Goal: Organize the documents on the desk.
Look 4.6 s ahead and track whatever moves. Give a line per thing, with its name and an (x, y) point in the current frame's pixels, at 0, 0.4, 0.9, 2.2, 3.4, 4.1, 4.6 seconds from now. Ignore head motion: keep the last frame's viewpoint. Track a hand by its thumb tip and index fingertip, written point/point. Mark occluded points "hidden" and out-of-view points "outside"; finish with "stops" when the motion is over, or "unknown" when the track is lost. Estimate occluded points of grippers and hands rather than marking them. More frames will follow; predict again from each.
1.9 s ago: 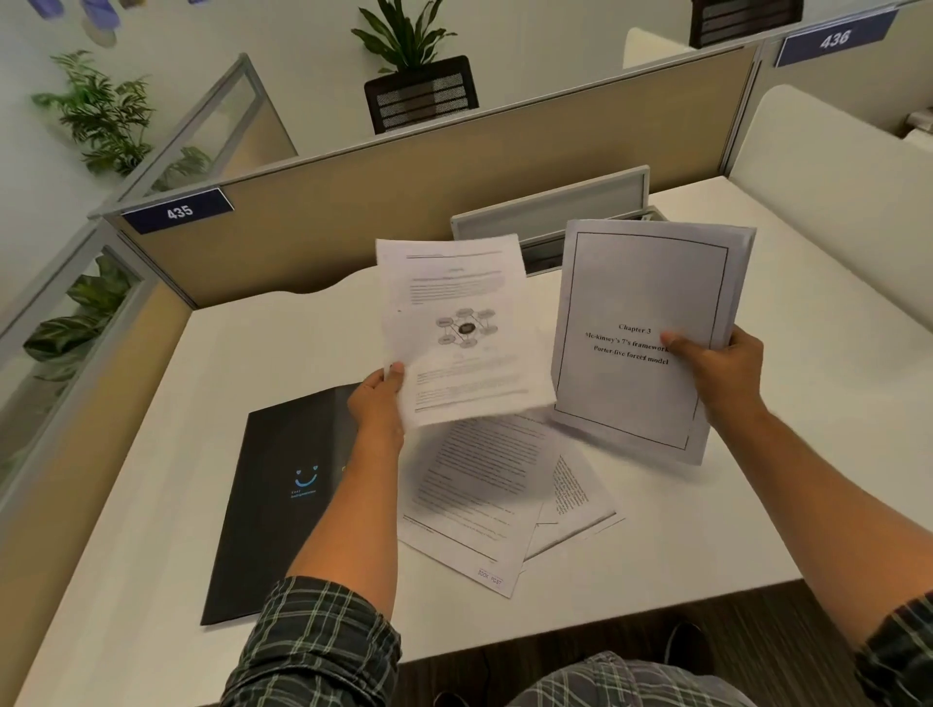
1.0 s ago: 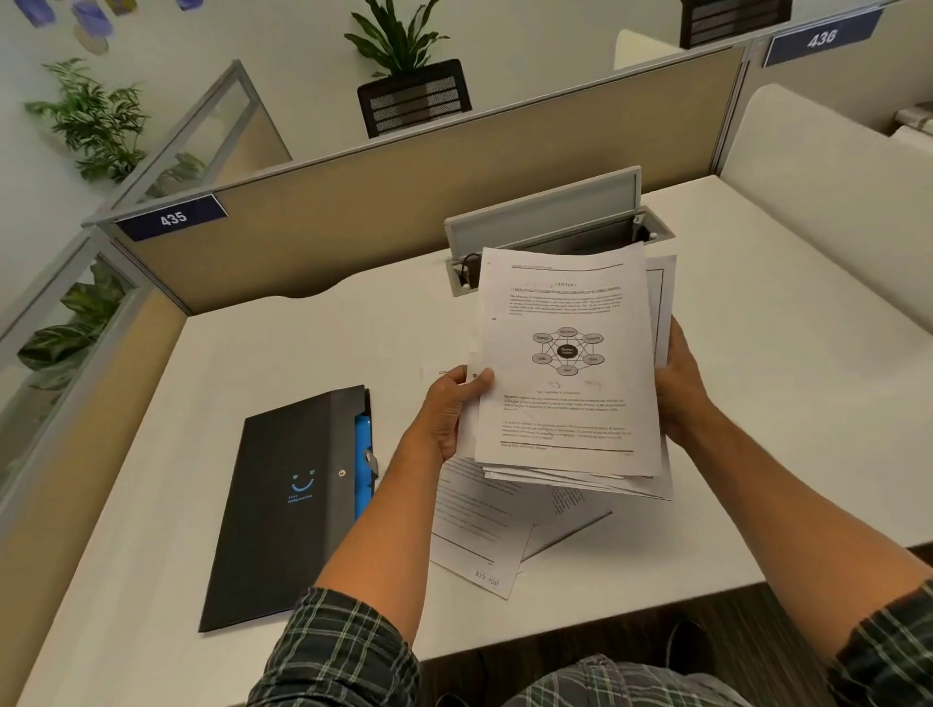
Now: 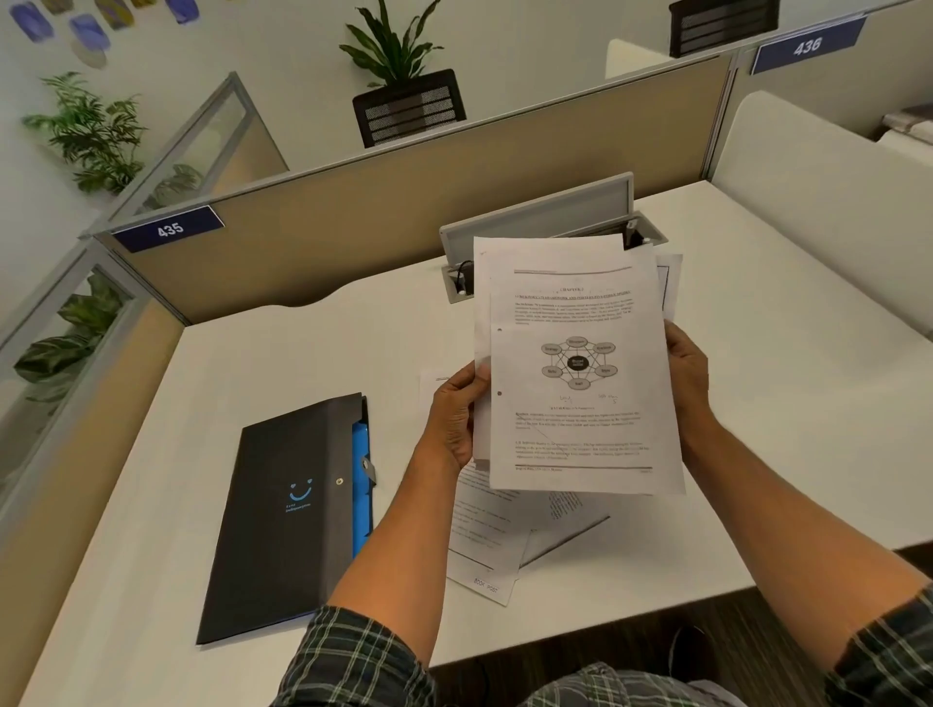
stack of printed documents: (580, 364) (580, 393) (573, 409) (591, 358) (647, 367) (662, 359) (652, 338)
sheet with hub diagram: (580, 370) (579, 405) (582, 363) (591, 361) (644, 371) (659, 362) (641, 341)
text sheet with handwritten corner note: (484, 518) (484, 518) (484, 518) (484, 518) (488, 487) (489, 448) (509, 327)
left hand: (492, 370)/(503, 364) (518, 413)/(522, 392) (505, 393)/(513, 398) (549, 399)/(525, 363) (469, 473)/(417, 444) (444, 423)/(444, 423) (468, 358)/(470, 347)
right hand: (636, 343)/(631, 321) (638, 347)/(631, 337) (660, 336)/(662, 346) (634, 349)/(635, 309) (667, 368)/(679, 358) (678, 360)/(696, 358) (654, 335)/(670, 322)

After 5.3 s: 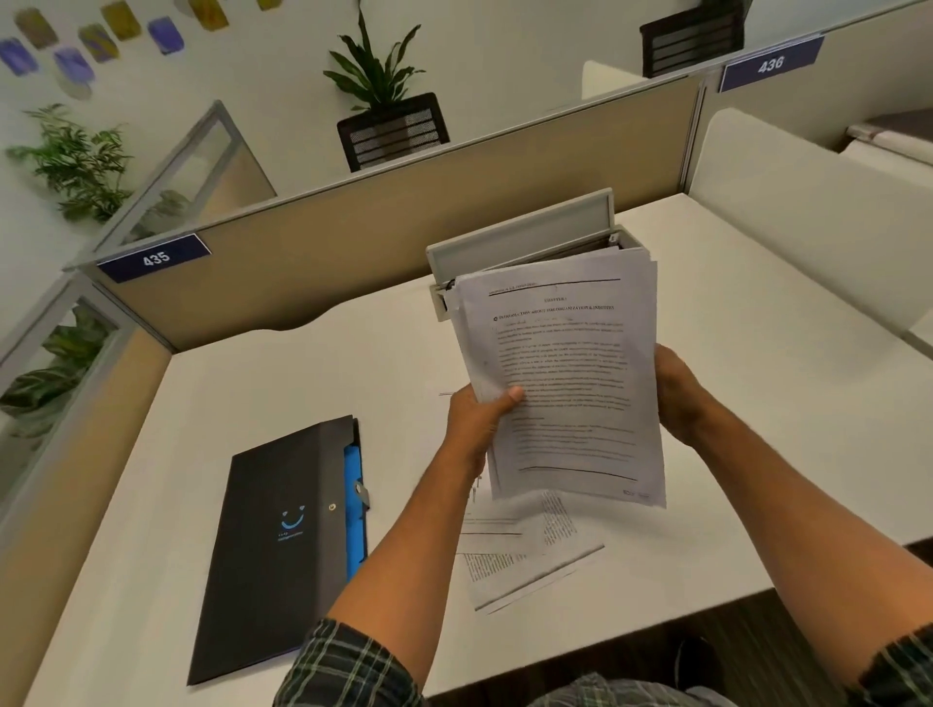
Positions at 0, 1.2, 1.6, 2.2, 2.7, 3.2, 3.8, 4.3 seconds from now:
stack of printed documents: (566, 379) (603, 386) (607, 393) (645, 349) (559, 366) (561, 378) (568, 367) (571, 399)
text sheet with handwritten corner note: (564, 379) (602, 387) (605, 394) (642, 352) hidden hidden hidden hidden
sheet with three illustrations: (488, 510) (492, 470) (489, 469) (433, 379) (559, 359) (554, 376) (562, 370) (567, 401)
sheet with dense text blocks: (536, 539) (536, 539) (536, 539) (536, 539) (536, 539) (536, 539) (536, 539) (508, 505)
left hand: (524, 392)/(514, 380) (470, 481)/(415, 474) (460, 477)/(423, 467) (403, 425)/(408, 426) (493, 372)/(480, 384) (516, 401)/(501, 391) (516, 387)/(513, 372) (484, 478)/(420, 465)
right hand: (614, 339)/(592, 349) (630, 382)/(643, 387) (636, 384)/(645, 388) (666, 347)/(680, 352) (595, 369)/(598, 370) (596, 364)/(601, 361) (597, 367)/(602, 341) (605, 396)/(609, 390)

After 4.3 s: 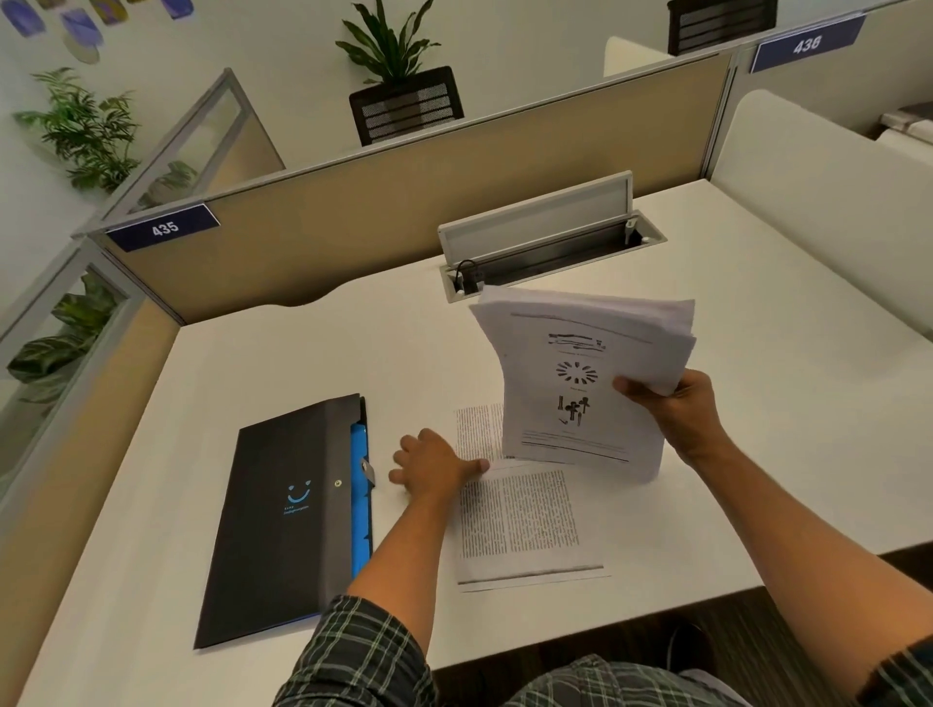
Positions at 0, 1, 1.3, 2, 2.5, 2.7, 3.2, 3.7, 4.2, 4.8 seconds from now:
stack of printed documents: (583, 385) (653, 352) (631, 367) (522, 366) (511, 384) (517, 382) (518, 414) (505, 401) (503, 388) (506, 432)
sheet with three illustrations: (580, 386) (651, 351) (630, 363) hidden hidden hidden hidden hidden hidden hidden
sheet with dense text blocks: (518, 488) (464, 400) (506, 382) (489, 365) (506, 393) (513, 391) (513, 410) (504, 407) (499, 389) (502, 430)
left hand: (491, 461)/(427, 445) (424, 392)/(424, 386) (466, 357)/(463, 347) (456, 369)/(443, 352) (467, 420)/(458, 392) (468, 400)/(459, 379) (476, 409)/(465, 392) (477, 416)/(465, 393) (473, 409)/(461, 398) (476, 444)/(447, 425)
right hand: (618, 383)/(623, 378) (684, 343)/(697, 343) (627, 355)/(640, 343) (549, 360)/(559, 329) (551, 395)/(550, 372) (552, 386)/(549, 367) (538, 385)/(538, 355) (544, 395)/(536, 361) (531, 379)/(536, 361) (532, 424)/(552, 397)

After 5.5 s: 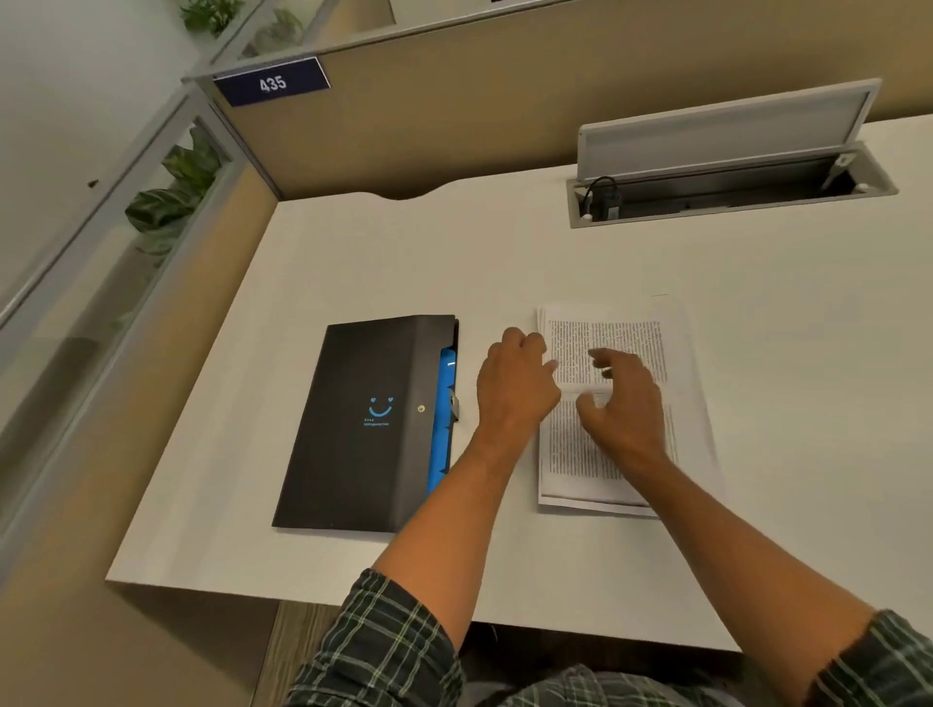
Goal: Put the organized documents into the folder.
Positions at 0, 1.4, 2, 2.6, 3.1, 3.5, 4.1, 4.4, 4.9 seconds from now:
black expanding folder with blue dividers: (372, 423) (389, 409) (436, 405) (471, 405) (464, 413) (461, 411) (461, 407) (462, 409) (459, 402)
stack of printed documents: (624, 404) (624, 404) (624, 404) (624, 404) (618, 407) (617, 409) (620, 405) (623, 408) (643, 354)
sheet with dense text blocks: (620, 402) (620, 402) (620, 402) (620, 402) (615, 403) (613, 405) (616, 402) (619, 406) (639, 355)
left hand: (551, 362)/(538, 348) (393, 386)/(392, 393) (401, 351)/(403, 361) (468, 363)/(471, 371) (454, 367)/(457, 380) (449, 364)/(451, 377) (448, 361)/(449, 372) (443, 360)/(445, 371) (433, 353)/(434, 365)
right hand: (581, 399)/(595, 353) (470, 367)/(465, 377) (546, 380)/(546, 387) (633, 384)/(705, 376) (631, 400)/(706, 378) (624, 404)/(705, 389) (639, 406)/(683, 392) (649, 410)/(659, 392) (678, 357)/(697, 327)

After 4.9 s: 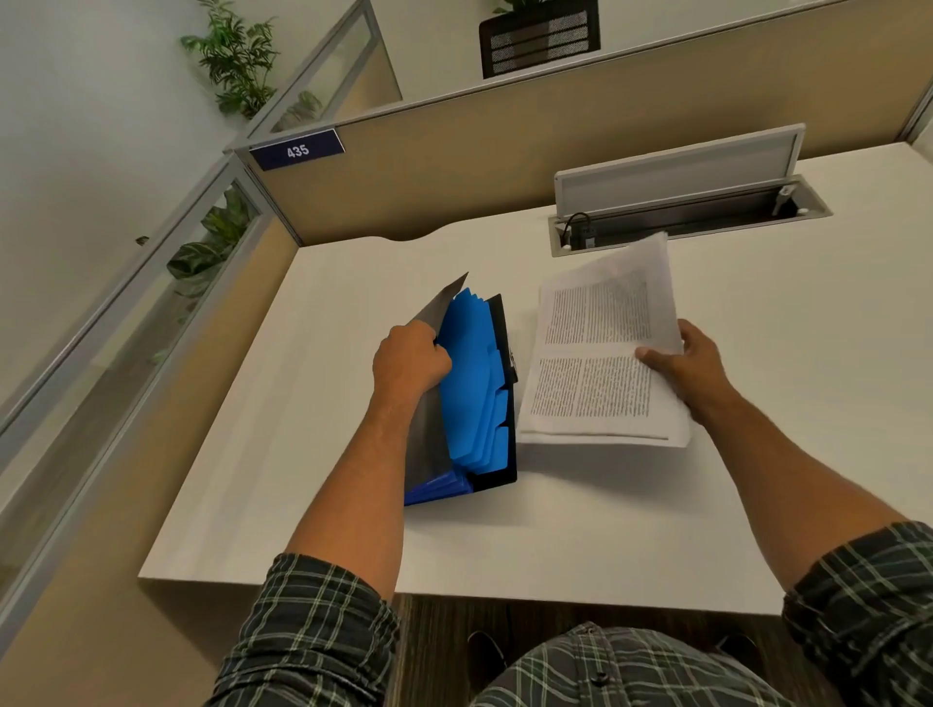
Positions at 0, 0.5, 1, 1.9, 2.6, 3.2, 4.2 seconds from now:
black expanding folder with blue dividers: (452, 398) (448, 406) (425, 408) (431, 418) (435, 417) (444, 415) (488, 396)
stack of printed documents: (606, 350) (567, 277) (500, 339) (471, 344) (491, 331) (490, 335) (469, 352)
sheet with dense text blocks: (604, 351) (564, 276) (493, 340) (462, 349) (482, 332) (481, 338) hidden
left hand: (429, 355)/(429, 364) (419, 347)/(417, 356) (405, 336)/(408, 350) (418, 343)/(414, 365) (431, 330)/(427, 348) (427, 330)/(429, 344) (443, 317)/(447, 331)
right hand: (638, 352)/(654, 328) (606, 286)/(629, 260) (512, 319)/(518, 280) (485, 321)/(485, 292) (500, 300)/(509, 258) (496, 312)/(506, 269) (476, 328)/(490, 331)

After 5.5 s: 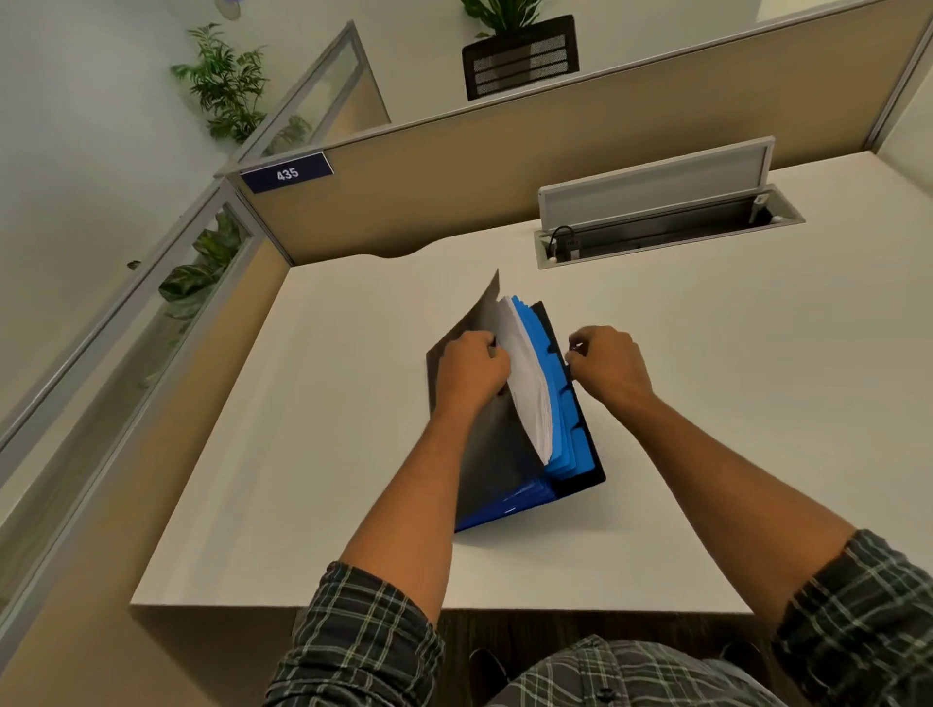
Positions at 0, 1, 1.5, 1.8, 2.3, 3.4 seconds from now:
black expanding folder with blue dividers: (510, 413) (541, 422) (541, 423) (542, 424) (537, 418) (473, 294)
left hand: (492, 354)/(490, 372) (563, 446)/(545, 395) (564, 447)/(545, 395) (547, 438)/(511, 390) (488, 399)/(450, 407) (449, 314)/(428, 303)
right hand: (569, 354)/(574, 339) (587, 417)/(580, 402) (589, 428)/(579, 396) (588, 416)/(598, 404) (586, 394)/(610, 381) (504, 331)/(517, 307)

